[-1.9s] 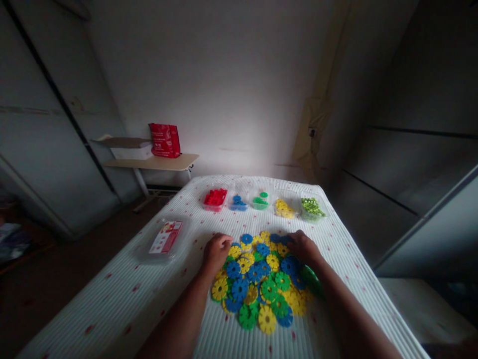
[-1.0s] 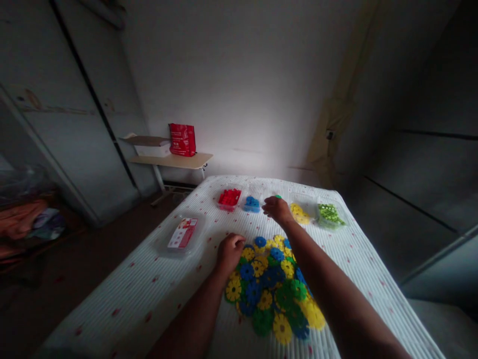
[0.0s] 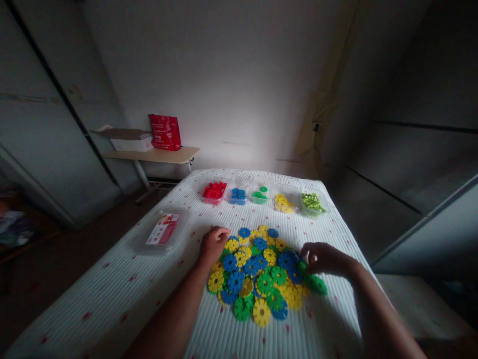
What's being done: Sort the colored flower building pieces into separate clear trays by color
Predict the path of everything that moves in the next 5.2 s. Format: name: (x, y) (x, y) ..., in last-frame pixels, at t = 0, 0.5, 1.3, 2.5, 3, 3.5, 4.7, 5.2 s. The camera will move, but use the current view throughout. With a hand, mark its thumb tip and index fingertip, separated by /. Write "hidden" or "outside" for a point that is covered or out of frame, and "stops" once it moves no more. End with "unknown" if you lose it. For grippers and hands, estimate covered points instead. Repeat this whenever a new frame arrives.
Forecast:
pile of colored flower pieces: (258, 273) (258, 273) (258, 273) (252, 261) (261, 255) (257, 246) (257, 253) (257, 253)
left hand: (225, 235)/(230, 234) (226, 235)/(230, 234) (225, 235)/(230, 234) (240, 256)/(246, 244) (246, 320)/(250, 259) (249, 269)/(256, 242) (225, 249)/(225, 240) (225, 249)/(226, 240)
right hand: (310, 271)/(303, 262) (304, 269)/(301, 258) (271, 207)/(272, 202) (259, 247)/(252, 236) (300, 298)/(299, 250) (276, 258)/(277, 235) unknown

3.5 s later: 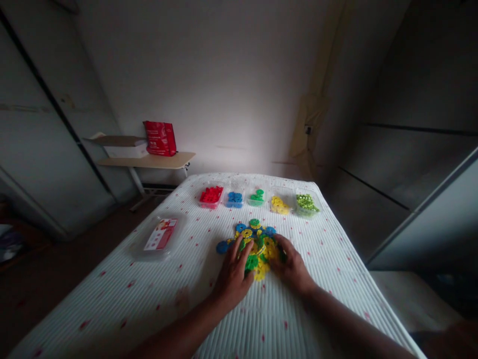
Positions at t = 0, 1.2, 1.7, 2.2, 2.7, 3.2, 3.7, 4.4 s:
left hand: (247, 271)/(253, 243) (223, 252)/(223, 243) (223, 252)/(223, 243) (223, 252)/(224, 243) (222, 252)/(223, 244) (223, 252)/(225, 245) stops

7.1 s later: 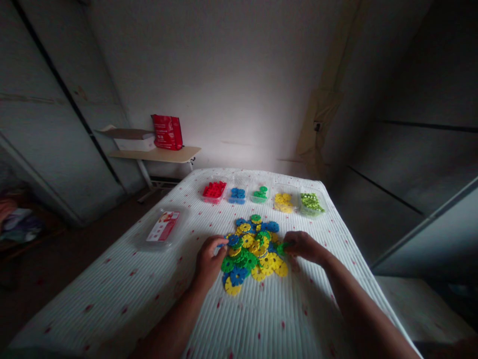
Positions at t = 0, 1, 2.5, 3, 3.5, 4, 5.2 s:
blue flower piece: (222, 245) (222, 245) (230, 240) (230, 241) (231, 240) (225, 238) hidden
left hand: (223, 247)/(227, 243) (223, 247)/(227, 242) (229, 240)/(235, 233) (227, 244)/(239, 233) (226, 246)/(238, 237) (222, 243)/(222, 241) (217, 226)/(222, 224)
right hand: (288, 251)/(287, 250) (292, 228)/(289, 228) (289, 230)/(286, 231) (288, 230)/(286, 231) (289, 230)/(286, 231) (288, 230)/(286, 231) (262, 215)/(264, 213)

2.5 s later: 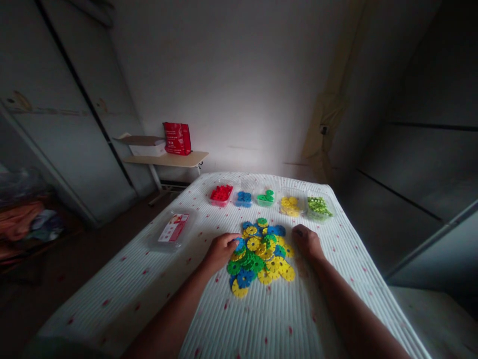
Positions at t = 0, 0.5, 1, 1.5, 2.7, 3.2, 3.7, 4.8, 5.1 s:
left hand: (236, 243)/(242, 236) (234, 247)/(245, 236) (232, 248)/(245, 240) (229, 245)/(229, 244) (225, 229)/(229, 227) stops
right hand: (295, 234)/(292, 235) (295, 234)/(293, 235) (295, 234)/(293, 235) (295, 234)/(292, 235) (269, 219)/(270, 216) (271, 219)/(270, 215) (272, 244)/(267, 240) (274, 202)/(275, 197) (293, 226)/(291, 226)

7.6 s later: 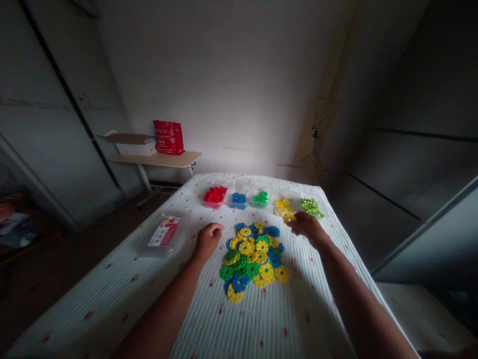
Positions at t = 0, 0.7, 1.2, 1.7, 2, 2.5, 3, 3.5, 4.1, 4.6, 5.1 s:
blue flower piece: (273, 231) (273, 231) (273, 231) (273, 232) (277, 233) (278, 233) (268, 234) (250, 242) (239, 219) hidden hidden
left hand: (218, 232)/(223, 229) (218, 232)/(223, 230) (218, 232)/(223, 230) (218, 232)/(224, 230) (218, 232)/(224, 230) (218, 232)/(224, 231) (240, 243)/(242, 232) (245, 249)/(244, 249) (238, 216)/(235, 220) (234, 206)/(234, 205) (218, 235)/(223, 234)
right hand: (288, 222)/(293, 220) (285, 232)/(283, 230) (276, 231)/(274, 224) (276, 235)/(274, 225) (278, 237)/(276, 229) (279, 239)/(278, 233) (269, 243)/(271, 239) (253, 249)/(254, 243) (278, 227)/(279, 230) (282, 231)/(281, 232) (275, 232)/(274, 233)

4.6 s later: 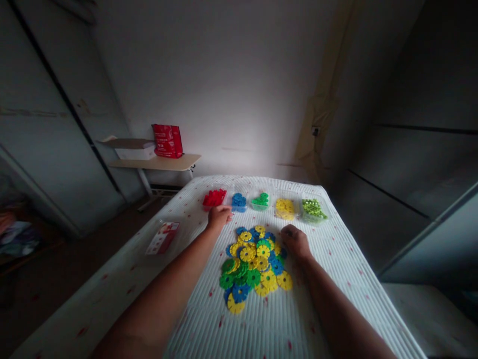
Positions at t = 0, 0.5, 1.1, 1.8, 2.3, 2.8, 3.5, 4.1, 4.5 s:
yellow flower piece: hidden hidden hidden hidden hidden (235, 249) (235, 249) (223, 250) (224, 252)
left hand: (233, 211)/(233, 209) (218, 241)/(223, 240) (218, 241)/(223, 239) (218, 241)/(224, 240) (218, 241)/(223, 240) (217, 241)/(223, 240) (225, 286)/(237, 256) (223, 247)/(228, 237) (230, 257)/(231, 247)
right hand: (283, 235)/(282, 236) (276, 237)/(275, 237) (268, 254)/(258, 246) (266, 269)/(258, 260) (271, 267)/(272, 259) (286, 226)/(286, 226) (284, 241)/(283, 244) stops

